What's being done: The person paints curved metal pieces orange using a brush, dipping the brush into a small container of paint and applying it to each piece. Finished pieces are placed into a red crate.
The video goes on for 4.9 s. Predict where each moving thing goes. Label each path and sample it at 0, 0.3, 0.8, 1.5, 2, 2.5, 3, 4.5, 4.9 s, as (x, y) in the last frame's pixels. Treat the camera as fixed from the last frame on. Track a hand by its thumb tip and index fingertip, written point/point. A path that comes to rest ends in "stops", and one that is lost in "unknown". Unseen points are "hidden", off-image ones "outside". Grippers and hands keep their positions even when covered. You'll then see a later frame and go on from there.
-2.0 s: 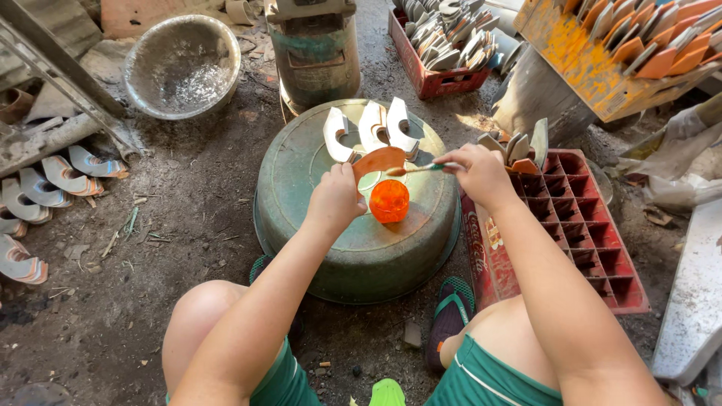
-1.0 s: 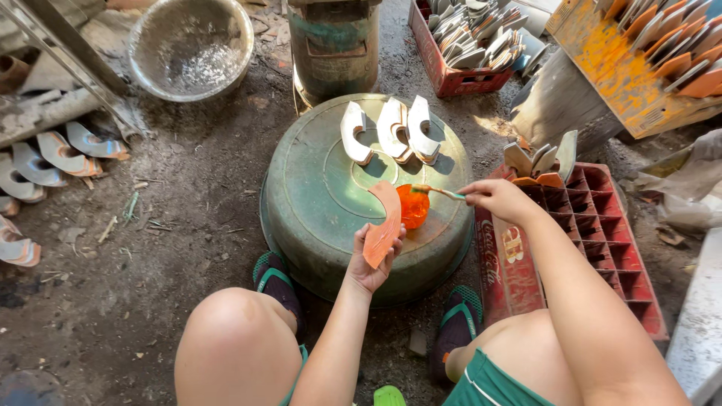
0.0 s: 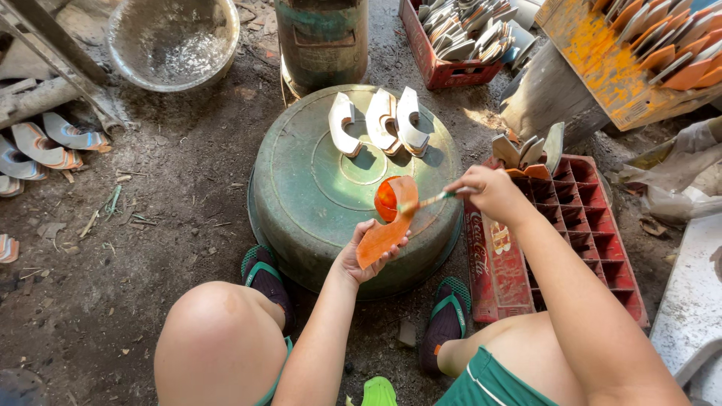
green and white toothbrush: (433, 200) (420, 207) (437, 182) (433, 187) (450, 187) (447, 195) (450, 186) (450, 172) (442, 177)
right hand: (458, 194)/(448, 188) (450, 199)/(437, 194) (462, 181)/(454, 176) (464, 189)/(448, 183) (474, 186)/(464, 178) (466, 194)/(456, 187) (475, 186)/(466, 177) (473, 184)/(466, 178) (465, 182)/(457, 174)

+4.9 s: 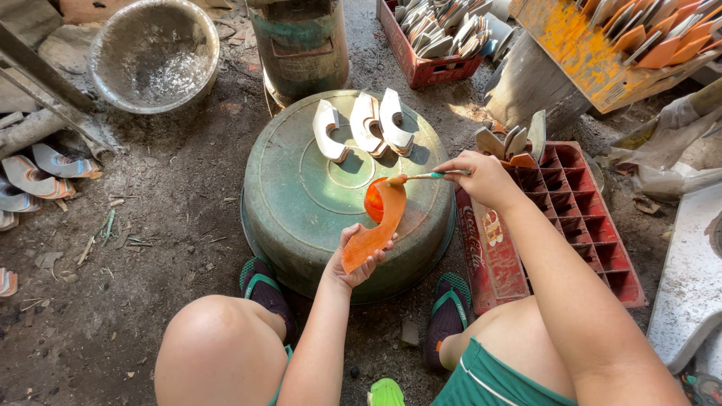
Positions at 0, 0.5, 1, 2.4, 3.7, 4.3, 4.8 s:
orange curved piece: (384, 229) (388, 234) (385, 229) (363, 142) (439, 207) (494, 194) (507, 169)
green and white toothbrush: (424, 176) (411, 187) (429, 186) (386, 204) hidden hidden hidden
left hand: (357, 223)/(391, 235) (362, 225)/(396, 239) (356, 220)/(392, 233) (338, 183)/(346, 108) (426, 238)/(480, 255) (459, 219)/(519, 237) (442, 201)/(510, 220)
right hand: (447, 179)/(439, 171) (438, 179)/(429, 177) (453, 186)/(441, 179) (390, 188)/(395, 182) (445, 187)/(427, 174) (516, 166)/(487, 151) (529, 165)/(513, 151)

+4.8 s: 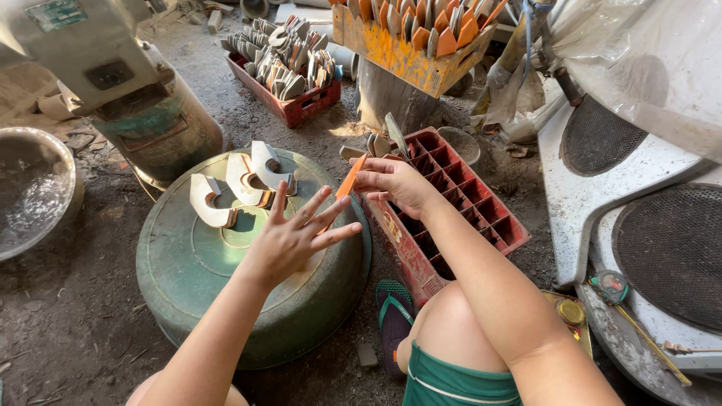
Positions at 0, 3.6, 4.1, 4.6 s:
orange curved piece: (347, 184) (410, 123) (413, 130) (413, 130)
right hand: (362, 174)/(353, 166) (406, 117)/(402, 101) (407, 103)/(411, 101) (417, 70)/(420, 60)

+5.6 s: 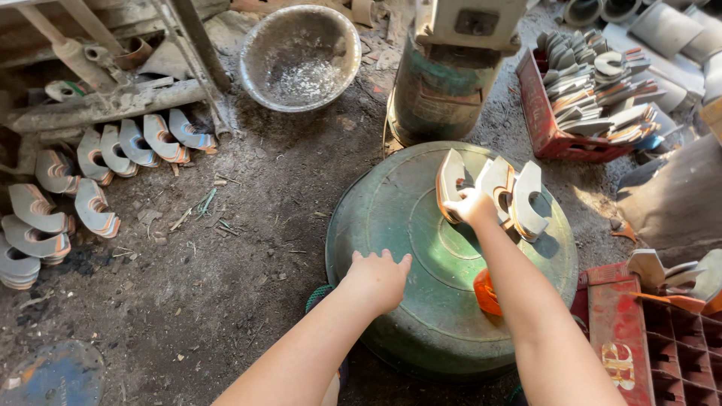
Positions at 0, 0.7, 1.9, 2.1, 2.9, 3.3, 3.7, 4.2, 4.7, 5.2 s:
orange curved piece: hidden (410, 255) (384, 265) (405, 275) stops
gray curved piece: (450, 186) (410, 240) (350, 241) (351, 242) (354, 189) (387, 177) (404, 172) (476, 184) (519, 185) (510, 205)
gray curved piece: hidden (412, 241) (390, 230) (374, 253) (421, 212) (423, 208) (419, 182) (477, 185) (519, 186) (508, 205)
left hand: (391, 289)/(407, 253) (382, 229)/(371, 225) (351, 251)/(355, 247) (346, 247)/(355, 241) (352, 196)/(357, 195) (368, 188)/(386, 180) (407, 181)/(411, 165) (460, 208)/(467, 191) (490, 228)/(490, 198) (474, 247)/(486, 213)
right hand: (445, 205)/(458, 200) (413, 249)/(405, 251) (392, 250)/(401, 234) (381, 270)/(384, 252) (431, 248)/(425, 223) (421, 244)/(430, 213) (462, 216)/(470, 176) (486, 177)/(473, 167) (543, 163)/(513, 153) (534, 157)/(511, 165)

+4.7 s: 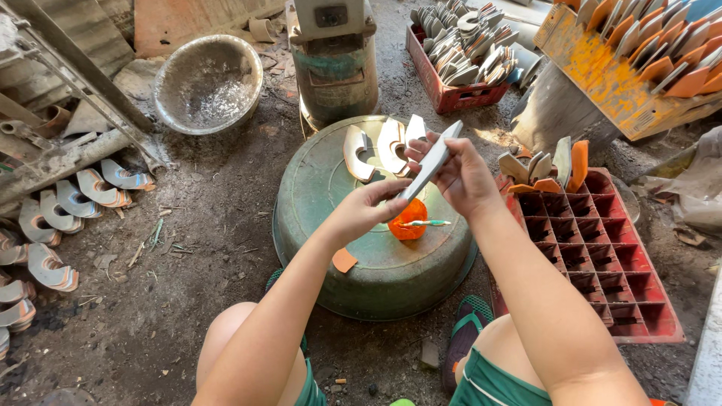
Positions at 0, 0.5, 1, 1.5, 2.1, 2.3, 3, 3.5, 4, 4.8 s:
green and white toothbrush: (424, 223) (424, 223) (424, 223) (413, 217) (427, 206) (439, 212) (460, 199) (449, 222) (444, 202) (440, 229)
gray curved piece: (430, 164) (429, 183) (395, 180) (390, 189) (391, 194) (380, 195) (380, 195) (383, 191) (379, 192) (377, 192)
gray curved piece: (432, 165) (430, 185) hidden hidden hidden hidden hidden hidden hidden hidden
left hand: (408, 205)/(411, 180) (404, 225)/(411, 194) (378, 224)/(372, 208) (376, 228)/(368, 216) (380, 231)/(373, 220) (367, 231)/(361, 219) (358, 227)/(359, 218) (362, 223)/(363, 216) (355, 223)/(358, 214) (355, 224)/(358, 217)
right hand: (446, 142)/(426, 138) (447, 139)/(430, 149) (429, 164)/(435, 171) (440, 215)/(437, 216) (456, 206)/(455, 203) (468, 215)/(462, 212) (493, 213)/(494, 203) (470, 234)/(471, 228) (473, 218)/(473, 212) (457, 238)/(449, 234)

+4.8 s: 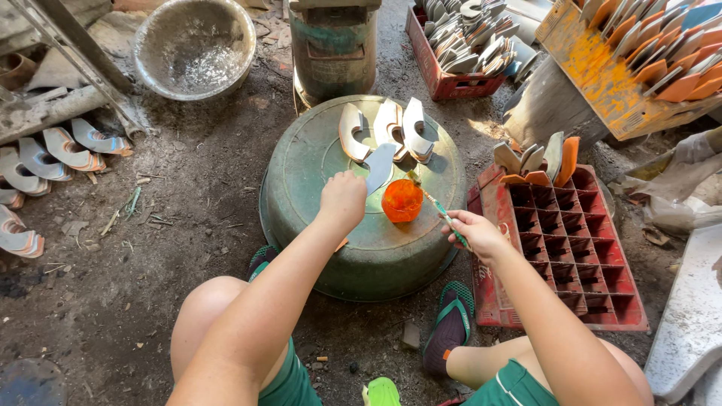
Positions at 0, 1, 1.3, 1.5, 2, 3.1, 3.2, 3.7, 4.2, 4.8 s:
green and white toothbrush: (440, 210) (446, 191) (449, 181) (451, 178) (429, 201) (464, 152) (444, 175) (459, 161) (433, 199) (482, 115)
right hand: (452, 221)/(444, 217) (468, 209)/(465, 202) (473, 200)/(471, 193) (477, 199)/(476, 191) (449, 219)/(449, 213) (493, 187)/(495, 175) (468, 202)/(467, 194) (486, 187)/(487, 173) (455, 210)/(452, 200) (493, 152)/(499, 134)

